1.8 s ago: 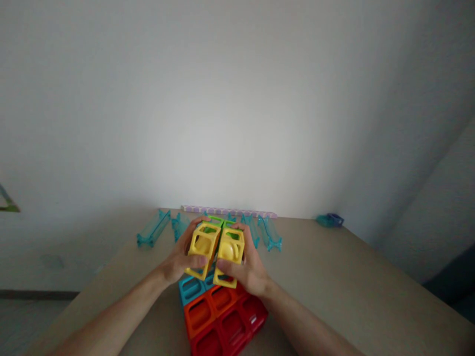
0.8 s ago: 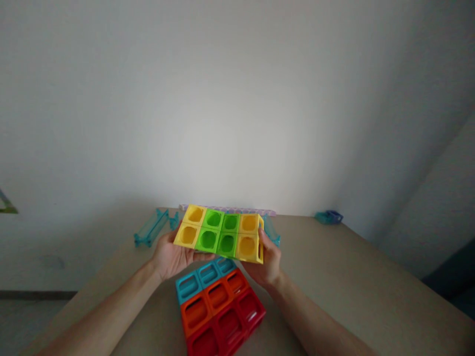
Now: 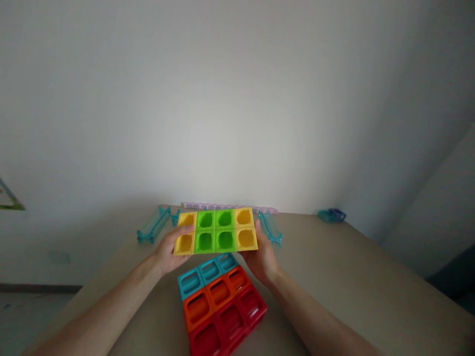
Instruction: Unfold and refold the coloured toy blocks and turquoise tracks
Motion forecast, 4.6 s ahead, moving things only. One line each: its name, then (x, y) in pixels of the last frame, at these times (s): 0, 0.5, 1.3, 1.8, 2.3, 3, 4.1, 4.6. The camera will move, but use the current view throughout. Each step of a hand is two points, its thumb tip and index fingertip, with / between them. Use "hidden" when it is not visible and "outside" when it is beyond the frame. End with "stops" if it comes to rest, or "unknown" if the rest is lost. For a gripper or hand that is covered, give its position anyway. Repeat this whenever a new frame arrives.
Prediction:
yellow and green cube blocks: (216, 231) (214, 231) (205, 221) (207, 225) (222, 229) (188, 234) (215, 240) (215, 240)
red, orange and blue cube blocks: (221, 302) (221, 302) (224, 303) (213, 309) (213, 309) (220, 317) (217, 313) (217, 313)
left hand: (195, 230)/(202, 218) (193, 227)/(200, 219) (181, 217)/(188, 209) (185, 219)/(192, 212) (183, 216)/(203, 215) (185, 217)/(196, 217) (214, 243)/(208, 212) (214, 250)/(213, 217)
right hand: (255, 219)/(236, 218) (255, 218)/(232, 219) (239, 262)/(234, 263) (247, 236)/(239, 234) unknown

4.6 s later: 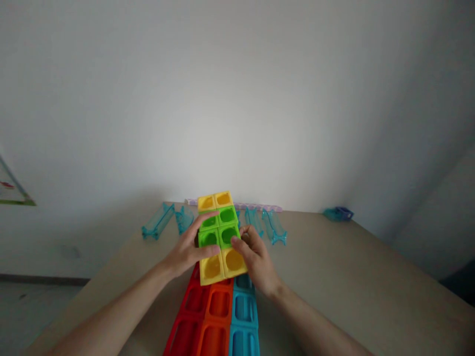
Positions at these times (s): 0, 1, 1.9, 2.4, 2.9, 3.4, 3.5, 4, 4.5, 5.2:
yellow and green cube blocks: (220, 237) (205, 218) (206, 218) (202, 215) (185, 205) (122, 256) (125, 260) (128, 264) (131, 256) (135, 252)
green and yellow cube pair: hidden (266, 246) (279, 269) stops
green and yellow cube pair: hidden hidden hidden hidden hidden (163, 274) (164, 278) (172, 284) (174, 290) (174, 290)
left hand: (220, 248)/(218, 214) (207, 230)/(203, 213) (207, 230)/(202, 216) (203, 227)/(197, 213) (194, 217)/(183, 209) (164, 244)/(149, 245) (166, 249)/(151, 250) (165, 255)/(155, 245) (163, 245)/(159, 246) (191, 237)/(191, 244)
right hand: (234, 237)/(241, 238) (267, 235)/(259, 235) (259, 266)/(249, 254) (225, 301)/(211, 266) (231, 277)/(215, 258) (231, 273)/(217, 258) (231, 274)/(217, 257) (231, 274)/(218, 258) (236, 274)/(219, 257) (235, 273)/(220, 260)

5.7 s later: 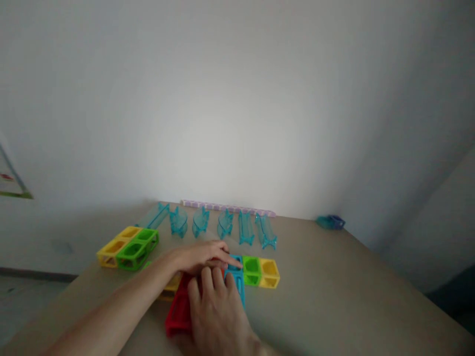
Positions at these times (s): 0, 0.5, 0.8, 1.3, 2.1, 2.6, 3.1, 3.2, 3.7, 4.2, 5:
red, orange and blue cube blocks: (208, 292) (204, 298) (204, 303) (217, 327) (236, 302) (236, 302) (236, 302) (236, 302) (236, 302) (236, 302) (248, 309)
green and yellow cube pair: (260, 272) (260, 272) (260, 272) (260, 272) (260, 272) (260, 272) (254, 260) (253, 260) (251, 265) stops
green and yellow cube pair: (165, 285) (165, 285) (165, 285) (165, 285) (165, 285) (150, 286) (148, 293) (147, 295) (187, 293) (191, 282) (191, 282)
orange cube block: hidden hidden hidden (214, 278) (215, 272) (215, 268) (216, 267) (215, 267) (211, 263) (208, 260) (208, 260)
left hand: (226, 272)/(237, 273) (227, 276)/(239, 274) (226, 275)/(243, 274) (227, 268)/(242, 274) (214, 232)/(222, 231) (201, 267)/(215, 266) (198, 270)/(216, 264) (197, 269)/(215, 265) (189, 262)/(212, 264) (194, 246)/(203, 243) (238, 289)/(256, 290)
right hand: (170, 337)/(193, 289) (176, 336)/(191, 297) (181, 337)/(194, 299) (203, 342)/(207, 311) (188, 297)/(193, 289) (150, 304)/(147, 291) (146, 337)/(149, 301) (145, 342)/(145, 311) (203, 314)/(194, 291) (260, 294)/(248, 263) (216, 317)/(221, 306)

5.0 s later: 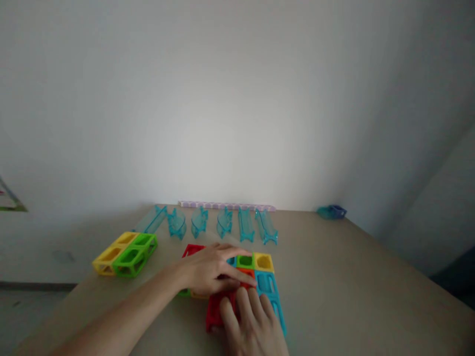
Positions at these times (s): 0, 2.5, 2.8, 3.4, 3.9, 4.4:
yellow and green cube blocks: (126, 254) (117, 244) (207, 235) (215, 246) (213, 249) (202, 238)
red, orange and blue cube blocks: (247, 309) (197, 314) stops
right hand: (218, 316)/(223, 304) (109, 249)/(112, 244) (221, 234)/(216, 225) (230, 247)/(223, 239) (230, 253)/(222, 241) (277, 276)/(270, 280)

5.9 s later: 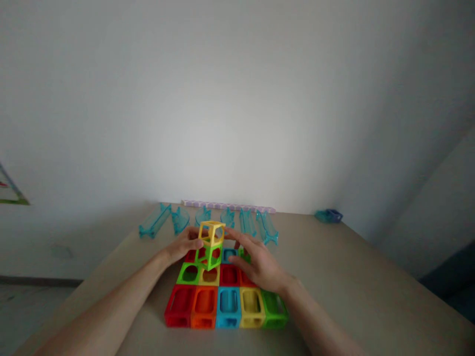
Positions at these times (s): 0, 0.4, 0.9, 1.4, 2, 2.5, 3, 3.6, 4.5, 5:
yellow and green cube blocks: (211, 245) (212, 247) (220, 250) (214, 336) (215, 342) (213, 338) (208, 337) stops
left hand: (203, 245)/(215, 239) (201, 246)/(215, 241) (204, 245)/(216, 243) (209, 254)/(219, 248) (210, 254)/(219, 248) (209, 254)/(219, 248) (207, 245)/(215, 243) (209, 248)/(217, 249) (205, 243)/(192, 249) (207, 243)/(191, 250)
right hand: (232, 259)/(225, 230) (229, 262)/(219, 238) (229, 255)/(227, 244) (228, 340)/(216, 336) (228, 345)/(208, 355) (226, 327)/(203, 334) (246, 241)/(243, 246) (247, 239)/(246, 244) (244, 246)/(241, 250) (238, 257)/(232, 255)

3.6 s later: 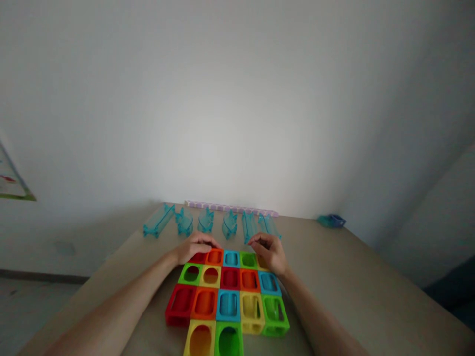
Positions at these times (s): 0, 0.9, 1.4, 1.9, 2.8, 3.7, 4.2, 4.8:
left hand: (213, 250)/(221, 251) (208, 244)/(196, 250) (211, 245)/(195, 251) (209, 245)/(195, 251) (210, 246)/(195, 251) (208, 246)/(207, 256) (210, 243)/(217, 242) (213, 251)/(210, 248)
right hand: (251, 242)/(249, 247) (247, 248)/(244, 252) (242, 259)/(236, 258) (223, 349)/(205, 319) (220, 307)/(213, 289) (218, 256)/(218, 256) (215, 256)/(217, 254) (231, 260)/(222, 244)

